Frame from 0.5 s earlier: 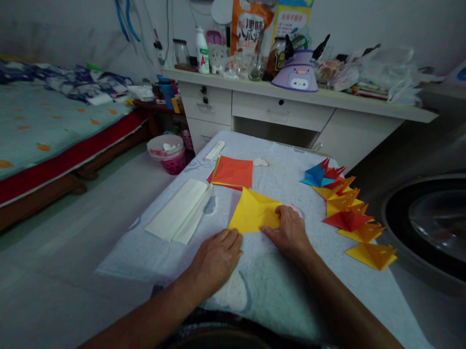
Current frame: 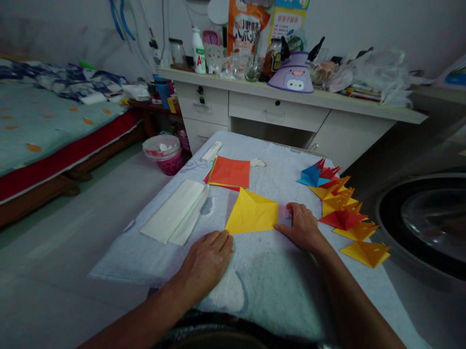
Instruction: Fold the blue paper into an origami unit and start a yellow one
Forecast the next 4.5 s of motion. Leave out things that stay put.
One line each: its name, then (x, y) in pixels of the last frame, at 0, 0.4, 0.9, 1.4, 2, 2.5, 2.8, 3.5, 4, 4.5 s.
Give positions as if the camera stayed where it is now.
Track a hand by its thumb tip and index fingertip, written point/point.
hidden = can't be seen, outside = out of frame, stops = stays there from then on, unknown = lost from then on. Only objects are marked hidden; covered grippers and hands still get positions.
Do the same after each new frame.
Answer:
yellow folded paper: (253, 212) (254, 212) (251, 208) (268, 206) (272, 203) (260, 210) (257, 211) (253, 210) stops
left hand: (230, 248)/(231, 246) (243, 236)/(247, 229) (265, 224)/(271, 211) (261, 226)/(269, 227) (248, 227)/(253, 228) (240, 231)/(246, 234) (235, 229)/(239, 233) (231, 229)/(232, 231) (232, 227)/(232, 228) (232, 226)/(232, 224)
right hand: (277, 223)/(286, 208) (281, 215)/(285, 208) (283, 223)/(274, 213) (290, 220)/(278, 201) (290, 214)/(281, 207) (280, 227)/(267, 220) (273, 229)/(266, 229) (269, 225)/(268, 228) (268, 222)/(272, 224) (268, 219)/(273, 225)

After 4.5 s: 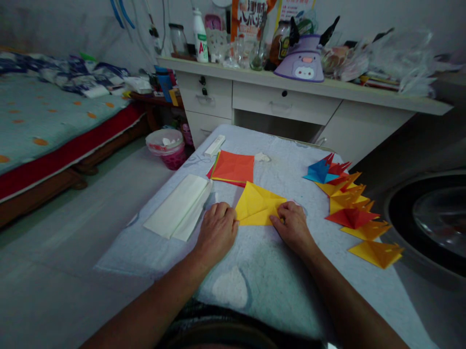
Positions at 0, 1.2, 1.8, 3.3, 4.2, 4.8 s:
left hand: (235, 222)/(236, 221) (259, 249)/(265, 231) (258, 248)/(264, 228) (248, 247)/(252, 227) (235, 246)/(240, 227) (230, 244)/(230, 220)
right hand: (272, 215)/(277, 222) (276, 215)/(279, 221) (276, 214)/(279, 221) (261, 223)/(261, 221) (252, 221)/(260, 218) (252, 220)/(261, 218)

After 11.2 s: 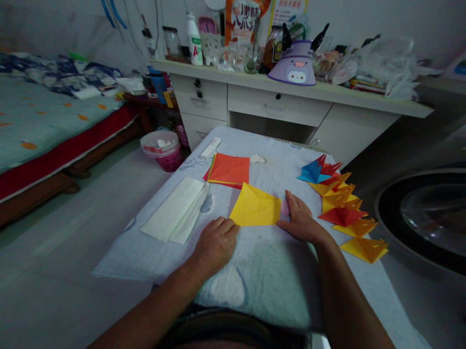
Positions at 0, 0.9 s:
left hand: (233, 234)/(238, 235) (257, 221)/(265, 205)
right hand: (280, 221)/(286, 192) (268, 219)/(271, 220)

